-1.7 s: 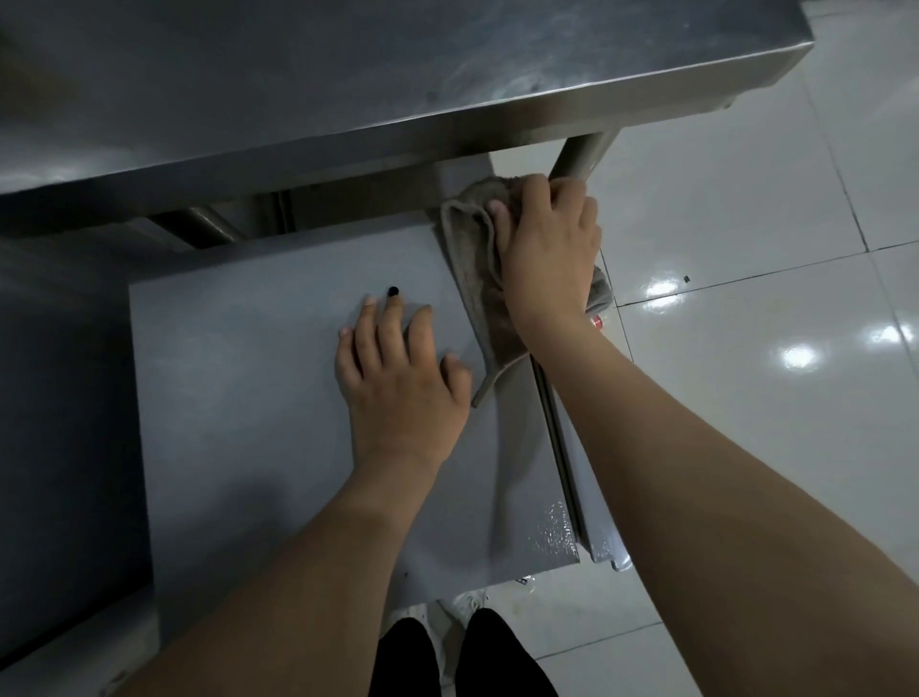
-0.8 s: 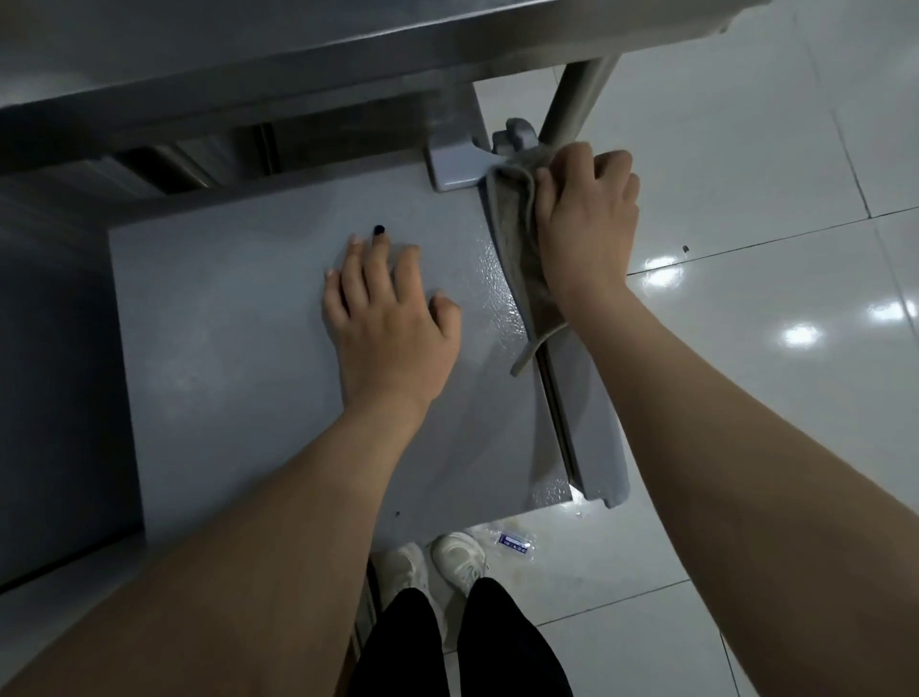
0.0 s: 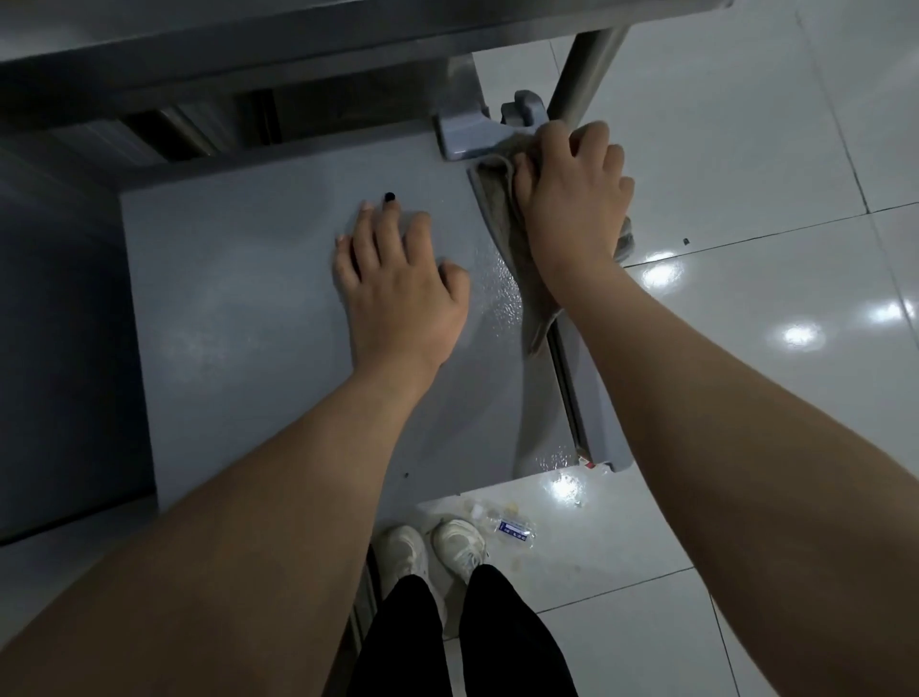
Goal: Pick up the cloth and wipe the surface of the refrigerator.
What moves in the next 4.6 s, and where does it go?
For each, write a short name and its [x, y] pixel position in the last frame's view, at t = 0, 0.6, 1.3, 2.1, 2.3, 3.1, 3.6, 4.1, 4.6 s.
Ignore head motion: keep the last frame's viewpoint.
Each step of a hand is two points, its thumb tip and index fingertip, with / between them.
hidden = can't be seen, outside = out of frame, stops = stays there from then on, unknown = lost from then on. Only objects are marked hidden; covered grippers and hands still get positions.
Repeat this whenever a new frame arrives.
gray-brown cleaning cloth: [517, 227] [547, 344] [540, 304] [544, 347] [545, 358] [551, 369] [500, 467] [313, 576] [280, 595]
left hand: [436, 265]/[412, 223] [465, 298]/[431, 243] [490, 352]/[455, 296] [487, 349]/[454, 293] [483, 347]/[453, 288] [484, 348]/[459, 301] [350, 452]/[341, 412] [214, 583]/[201, 574] [268, 543]/[242, 517]
right hand: [530, 149]/[553, 132] [566, 297]/[589, 294] [551, 253]/[577, 239] [560, 298]/[585, 285] [562, 314]/[591, 299] [568, 328]/[599, 313] [520, 453]/[543, 431] [325, 569]/[360, 532] [281, 584]/[305, 558]

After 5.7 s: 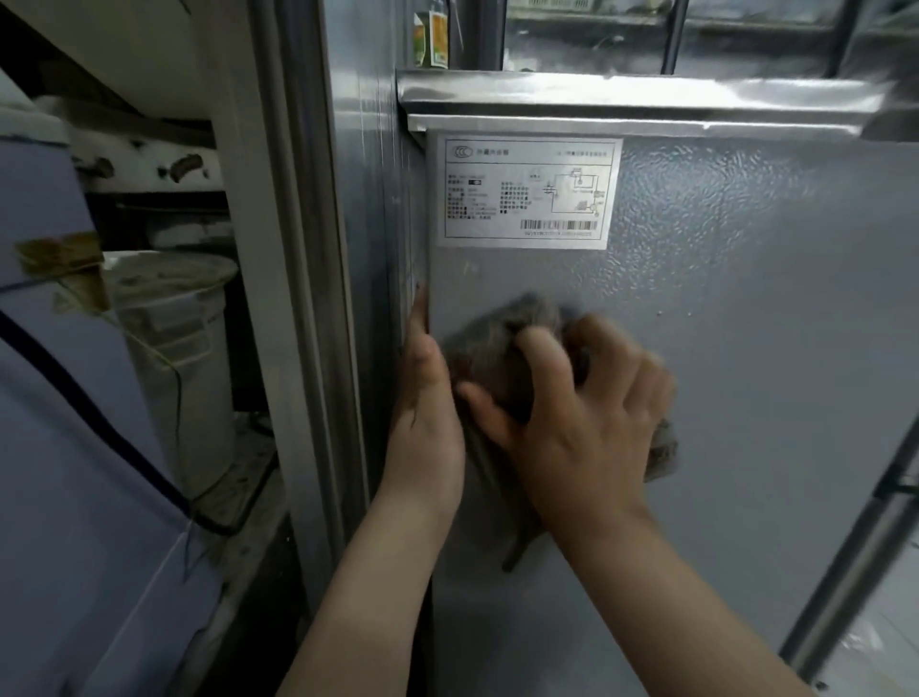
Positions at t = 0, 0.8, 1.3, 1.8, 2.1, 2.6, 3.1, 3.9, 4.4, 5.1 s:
gray-brown cleaning cloth: [505, 381] [545, 414] [632, 261] [621, 409] [685, 285] [679, 367] [694, 438] [791, 388] [853, 341] [832, 397]
left hand: [428, 322]/[439, 280] [484, 351]/[424, 285] [518, 353]/[426, 299] [520, 352]/[420, 307] [517, 349]/[424, 307] [533, 359]/[410, 319] [551, 357]/[411, 310] [711, 305]/[630, 231] [725, 311]/[630, 242] [761, 327]/[646, 253]
right hand: [468, 369]/[532, 331] [525, 391]/[576, 359] [642, 141]/[719, 119] [603, 365]/[654, 333] [707, 176]/[784, 152] [673, 296]/[735, 263] [691, 390]/[737, 361] [783, 328]/[821, 305] [893, 262]/outside [861, 332]/outside

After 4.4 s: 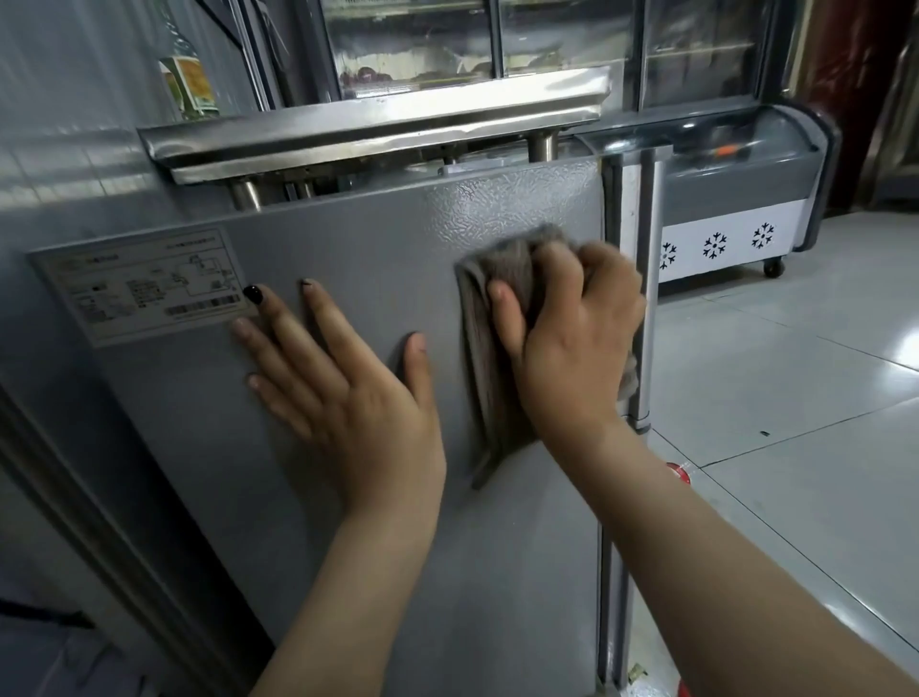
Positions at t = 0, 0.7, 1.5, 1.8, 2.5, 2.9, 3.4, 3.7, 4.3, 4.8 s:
gray-brown cleaning cloth: [503, 338] [518, 380] [544, 378] [604, 243] [605, 407] [598, 273] [597, 439] [566, 451] [298, 491] [253, 534]
left hand: [409, 334]/[302, 295] [442, 340]/[322, 301] [443, 342]/[324, 305] [444, 338]/[327, 302] [459, 342]/[346, 302] [455, 343]/[344, 305] [456, 368]/[369, 310] [411, 398]/[361, 357] [175, 476]/[125, 441] [217, 528]/[246, 488]
right hand: [504, 272]/[547, 247] [525, 323]/[565, 302] [544, 308]/[580, 285] [622, 150]/[666, 139] [611, 343]/[644, 324] [621, 186]/[665, 176] [603, 385]/[646, 366] [567, 404]/[608, 383] [296, 440]/[350, 413] [241, 495]/[283, 467]

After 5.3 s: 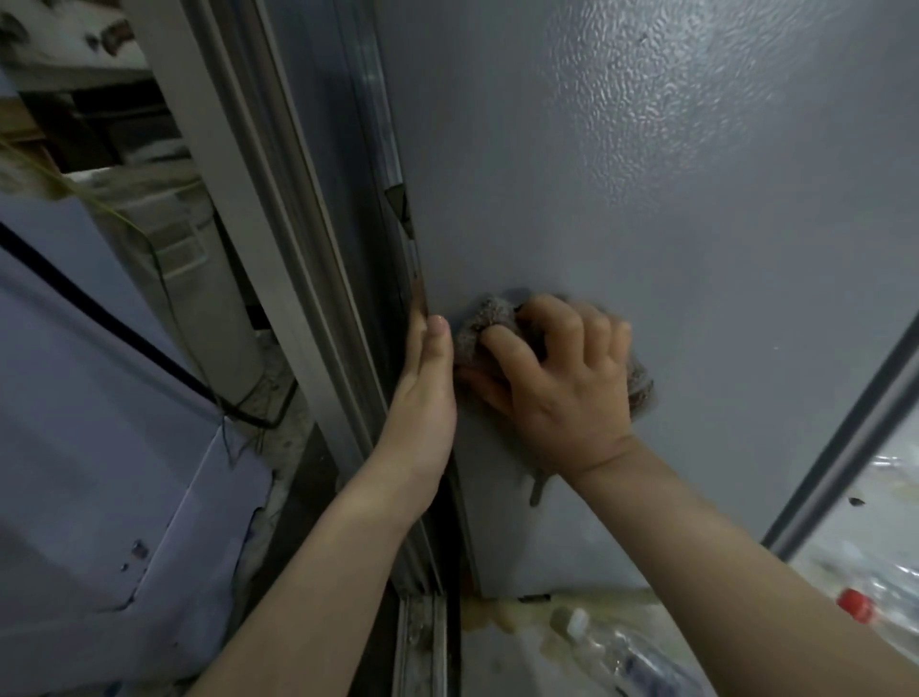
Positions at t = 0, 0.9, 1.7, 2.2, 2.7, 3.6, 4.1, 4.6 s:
gray-brown cleaning cloth: [503, 359] [605, 341] [705, 318] [731, 395] [769, 409] [808, 389] [778, 397] [706, 370]
left hand: [444, 304]/[433, 270] [494, 321]/[426, 275] [540, 340]/[421, 301] [558, 352]/[412, 311] [632, 374]/[529, 276] [698, 328]/[629, 255] [702, 329]/[629, 258] [622, 384]/[579, 332]
right hand: [463, 345]/[496, 321] [602, 288]/[648, 262] [737, 255]/[792, 240] [742, 349]/[794, 325] [795, 368]/[842, 348] [860, 346]/[869, 346] [802, 354]/[847, 347] [757, 316]/[770, 315]

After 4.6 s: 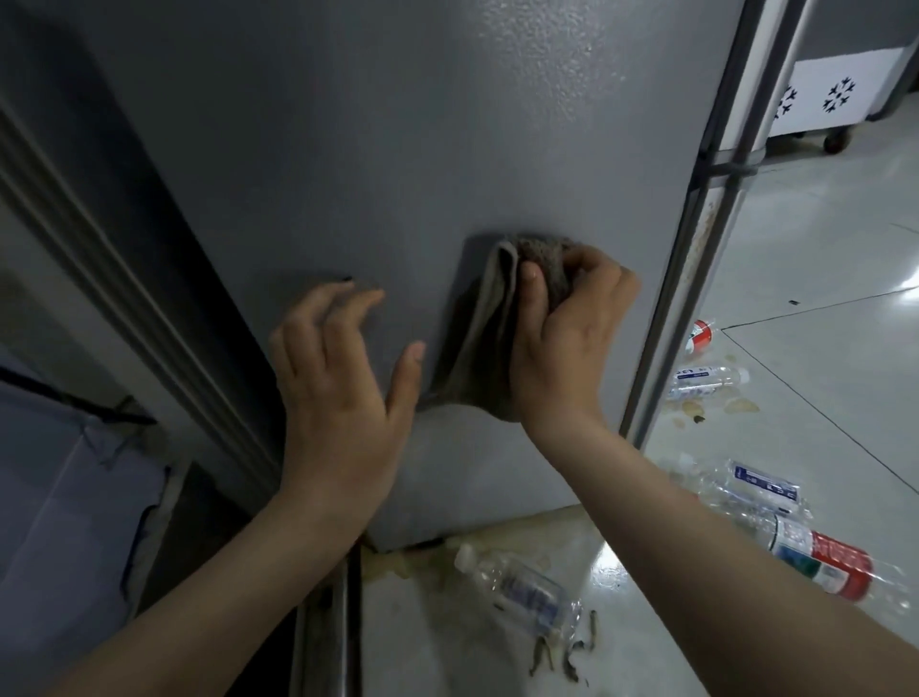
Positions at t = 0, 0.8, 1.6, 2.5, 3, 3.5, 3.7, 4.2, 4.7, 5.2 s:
gray-brown cleaning cloth: [503, 316] [378, 367] [347, 378] [394, 406] [461, 393] [506, 407] [513, 401] [521, 316] [527, 379] [551, 408]
left hand: [408, 334]/[368, 290] [333, 354]/[283, 339] [312, 386]/[286, 380] [367, 421]/[318, 398] [431, 408]/[400, 376] [471, 379]/[436, 360] [481, 369]/[439, 360] [476, 369]/[445, 359] [488, 362]/[448, 364] [506, 370]/[461, 369]
right hand: [529, 263]/[554, 262] [375, 339]/[426, 335] [348, 354]/[381, 341] [401, 383]/[432, 372] [474, 371]/[505, 364] [516, 386]/[538, 382] [513, 389]/[535, 383] [534, 288]/[565, 280] [538, 358]/[572, 354] [573, 382]/[592, 380]

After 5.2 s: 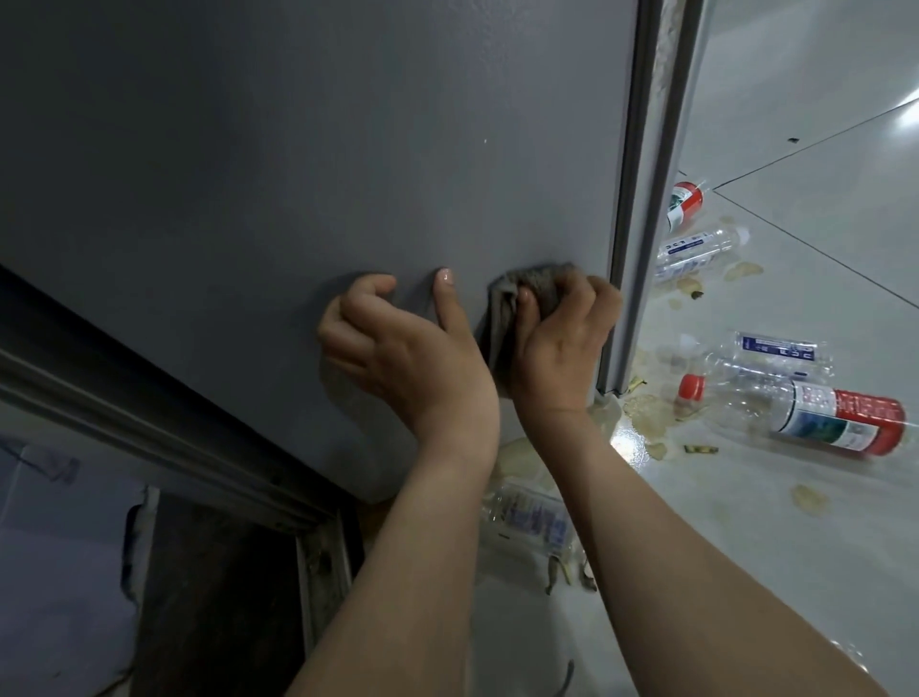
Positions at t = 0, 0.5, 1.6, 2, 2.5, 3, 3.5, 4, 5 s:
gray-brown cleaning cloth: [514, 313] [532, 225] [549, 351] [528, 277] [538, 325] [545, 300] [583, 174] outside outside
left hand: [446, 278]/[389, 288] [480, 295]/[423, 302] [486, 307]/[438, 315] [481, 310]/[435, 317] [484, 309]/[435, 316] [480, 304]/[429, 314] [472, 205]/[406, 212] outside outside
right hand: [532, 274]/[559, 268] [555, 167]/[594, 159] [562, 329]/[583, 313] [542, 253]/[573, 238] [546, 296]/[577, 284] [558, 262]/[591, 246] [636, 93]/[653, 93] unknown

